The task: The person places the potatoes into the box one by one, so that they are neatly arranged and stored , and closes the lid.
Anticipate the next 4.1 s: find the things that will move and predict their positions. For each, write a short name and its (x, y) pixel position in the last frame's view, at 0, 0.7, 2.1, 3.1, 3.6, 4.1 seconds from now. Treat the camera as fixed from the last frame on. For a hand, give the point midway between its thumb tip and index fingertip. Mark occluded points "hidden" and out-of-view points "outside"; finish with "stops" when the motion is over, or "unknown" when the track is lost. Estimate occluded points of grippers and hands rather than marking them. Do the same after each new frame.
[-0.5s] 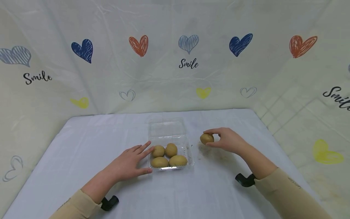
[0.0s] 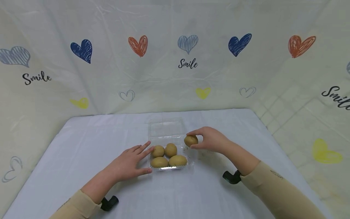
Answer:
small round potato: (191, 141) (182, 147) stops
right hand: (194, 143) (185, 149) (186, 149) (190, 143) (194, 140) (191, 140)

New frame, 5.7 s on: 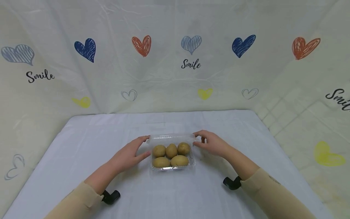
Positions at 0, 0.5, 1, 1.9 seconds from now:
clear plastic box's hinged lid: (171, 133) (171, 148) (172, 152) (172, 152)
left hand: (155, 145) (155, 153) (155, 156) (157, 154)
right hand: (198, 141) (199, 146) (199, 153) (197, 152)

